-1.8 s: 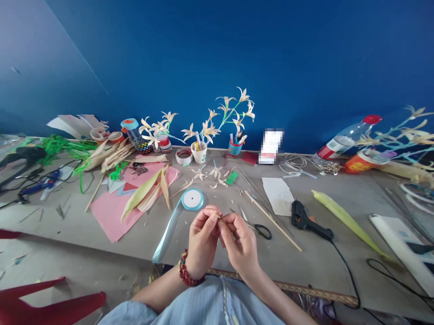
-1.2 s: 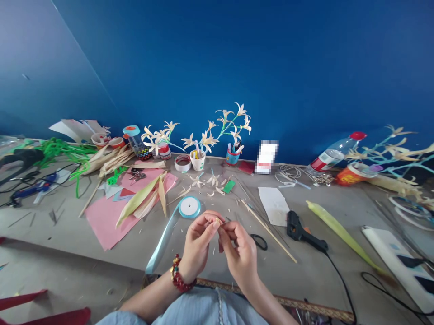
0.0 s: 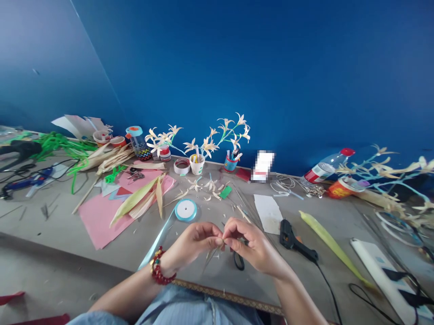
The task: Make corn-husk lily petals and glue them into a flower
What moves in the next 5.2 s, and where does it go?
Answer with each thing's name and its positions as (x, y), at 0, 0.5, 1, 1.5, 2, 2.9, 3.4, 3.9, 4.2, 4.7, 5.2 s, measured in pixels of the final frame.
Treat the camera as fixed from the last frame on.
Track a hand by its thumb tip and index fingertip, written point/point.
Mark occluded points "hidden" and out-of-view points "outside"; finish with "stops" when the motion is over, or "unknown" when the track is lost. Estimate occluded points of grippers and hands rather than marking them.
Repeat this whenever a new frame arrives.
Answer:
thin corn-husk strip on stem: (222, 243) (222, 247) (221, 243) (222, 240) (222, 247) (222, 240) (221, 237) (224, 237) (225, 232) stops
left hand: (225, 239)/(223, 244) (224, 239)/(227, 248) (222, 241)/(225, 246) (221, 240)/(220, 250) (223, 242)/(224, 253) (222, 241)/(220, 247) (215, 239)/(218, 243) (215, 234)/(221, 237) (213, 231)/(220, 232) (217, 230)/(221, 235) (217, 231)/(221, 236)
right hand: (227, 237)/(227, 244) (228, 238)/(228, 245) (228, 238)/(227, 243) (225, 242)/(223, 242) (228, 243)/(226, 247) (224, 240)/(223, 242) (224, 238)/(224, 241) (230, 236)/(229, 237) (230, 231)/(228, 232) (228, 229)/(225, 230) (228, 230)/(225, 231)

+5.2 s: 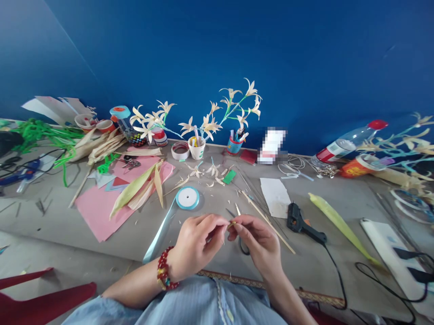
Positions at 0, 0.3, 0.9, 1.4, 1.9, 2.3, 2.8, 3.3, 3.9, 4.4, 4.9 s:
thin corn-husk strip on stem: (230, 226) (231, 227) (232, 229) (231, 230) (232, 230) (232, 230) (230, 232) (230, 234) (232, 234) (235, 235) (231, 227)
left hand: (223, 227)/(228, 231) (225, 228)/(227, 233) (226, 228)/(228, 234) (226, 228)/(228, 234) (225, 229)/(227, 235) (225, 229)/(227, 237) (224, 233)/(225, 240) (224, 234)/(224, 242) (228, 230)/(228, 241) stops
right hand: (236, 225)/(232, 225) (236, 226)/(234, 228) (238, 229)/(236, 229) (237, 229)/(237, 229) (237, 229)/(236, 229) (237, 230)/(235, 230) (238, 233)/(232, 236) (237, 234)/(232, 241) (236, 233)/(236, 237) (240, 228)/(240, 229) (236, 226)/(229, 225)

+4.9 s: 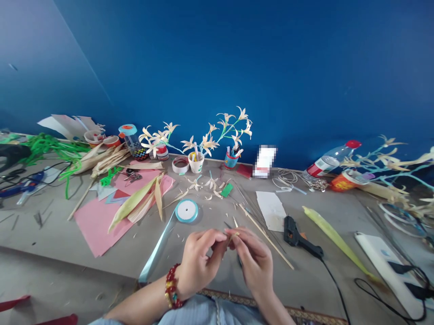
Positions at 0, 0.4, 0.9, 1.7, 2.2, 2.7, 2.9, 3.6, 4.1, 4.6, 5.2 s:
thin corn-husk strip on stem: (228, 237) (231, 236) (232, 239) (234, 245) (236, 242) (232, 237) (231, 236) (233, 233) (235, 233) stops
left hand: (223, 240)/(226, 248) (224, 236)/(229, 238) (233, 242)/(231, 245) (231, 249)/(229, 260) (232, 245)/(233, 246) (233, 242)/(230, 247) (234, 243)/(234, 246) (227, 242)/(235, 242) (229, 242)/(234, 239) (229, 240)/(236, 246) (232, 234)/(241, 238)
right hand: (233, 235)/(226, 234) (236, 231)/(226, 234) (235, 237)/(224, 240) (237, 247)/(234, 254) (239, 243)/(237, 251) (235, 237)/(235, 245) (236, 235)/(235, 242) (237, 231)/(237, 238) (239, 230)/(241, 238) stops

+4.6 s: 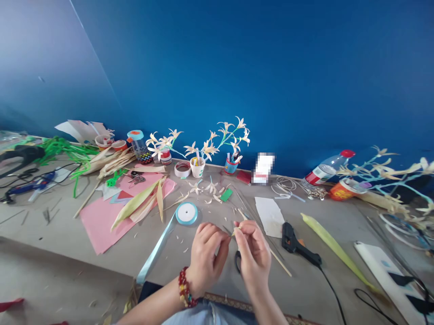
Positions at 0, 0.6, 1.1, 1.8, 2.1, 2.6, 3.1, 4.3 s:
thin corn-husk strip on stem: (234, 232) (234, 232) (227, 229) (226, 225) (226, 219) (220, 217) (220, 217) (226, 217)
left hand: (225, 239)/(232, 245) (229, 234)/(237, 238) (226, 229)/(229, 235) (229, 229)/(228, 234) (223, 223)/(224, 230) (219, 220)/(217, 227) (220, 219)/(218, 225) (224, 228)/(226, 225)
right hand: (238, 230)/(238, 237) (237, 231)/(238, 237) (231, 229)/(232, 239) (230, 226)/(230, 233) (230, 220)/(228, 228) (224, 218)/(221, 222) (224, 217)/(222, 223) (228, 218)/(229, 225)

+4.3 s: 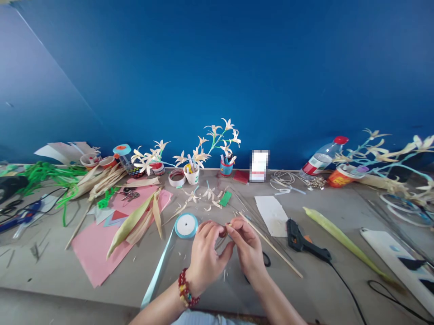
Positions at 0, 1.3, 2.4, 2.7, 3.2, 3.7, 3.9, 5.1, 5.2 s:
thin corn-husk strip on stem: (227, 227) (224, 236) (225, 230) (223, 240) (224, 236) (226, 230) (226, 231) (225, 239) (226, 240)
left hand: (226, 240)/(227, 236) (224, 237)/(222, 244) (223, 233)/(222, 239) (223, 239)/(223, 240) (220, 237)/(220, 235) (221, 234)/(224, 237) (221, 235)/(226, 237) (224, 241)/(223, 244) (225, 242)/(223, 246)
right hand: (229, 228)/(230, 236) (229, 229)/(230, 235) (228, 230)/(229, 232) (229, 233)/(230, 234) (227, 234)/(228, 234) (229, 230)/(230, 231) (229, 230)/(230, 234) (228, 238)/(226, 238) (228, 240)/(227, 242)

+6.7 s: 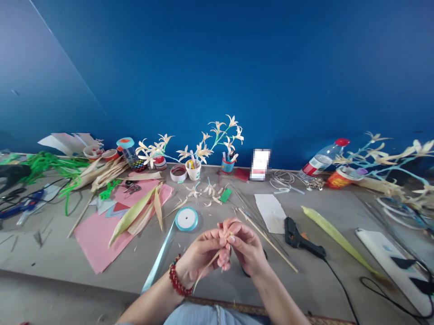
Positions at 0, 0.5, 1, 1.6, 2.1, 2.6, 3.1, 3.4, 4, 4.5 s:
thin corn-husk strip on stem: (227, 237) (225, 232) (217, 226) (225, 234) (221, 229) (221, 229) (223, 229) (220, 227) stops
black hot glue gun: (298, 238) (298, 238) (298, 238) (298, 238) (300, 234) (310, 230) (311, 229) (266, 241) (244, 247) (242, 247)
white paper sheet: (271, 213) (271, 213) (271, 213) (271, 213) (271, 213) (271, 214) (281, 214) (284, 218) stops
left hand: (226, 239)/(226, 246) (222, 234)/(223, 238) (217, 228)/(216, 233) (223, 234)/(222, 242) (221, 229)/(218, 236) stops
right hand: (229, 236)/(231, 242) (230, 235)/(224, 223) (239, 238)/(236, 240) (307, 238)/(305, 226) (305, 243)/(301, 232) (319, 232)/(308, 239) (301, 234)/(300, 237) (258, 247)/(256, 249) (236, 252)/(237, 254) (236, 251)/(237, 253)

